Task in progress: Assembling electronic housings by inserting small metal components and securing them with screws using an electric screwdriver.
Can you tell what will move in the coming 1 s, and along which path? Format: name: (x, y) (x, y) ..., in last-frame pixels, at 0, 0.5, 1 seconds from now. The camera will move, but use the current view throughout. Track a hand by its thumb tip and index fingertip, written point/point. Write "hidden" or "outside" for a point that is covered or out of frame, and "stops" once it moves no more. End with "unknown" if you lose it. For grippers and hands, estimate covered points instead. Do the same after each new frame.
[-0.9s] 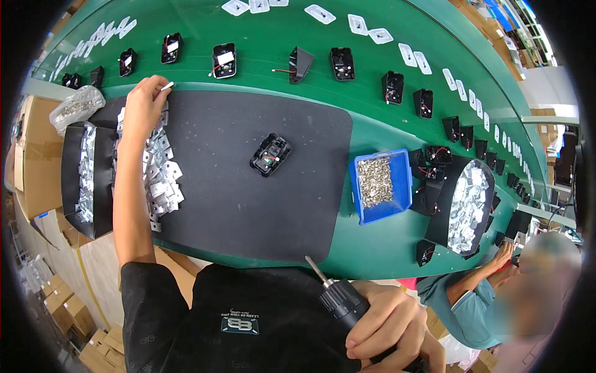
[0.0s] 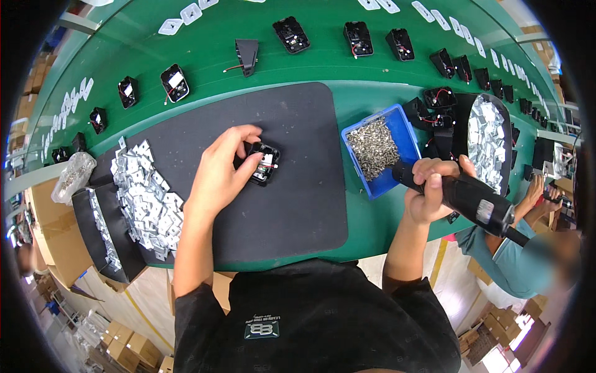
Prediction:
black electric screwdriver: (456, 194) (474, 208) (482, 228)
black plastic housing with wires: (258, 162) (265, 171) (272, 175)
small silver metal plate: (208, 149) (264, 169) (272, 170)
left hand: (257, 160)/(258, 140) (256, 173)/(256, 146) (377, 194)/(397, 174)
right hand: (436, 178)/(471, 155) (485, 216)/(510, 183) (501, 258)/(527, 219)

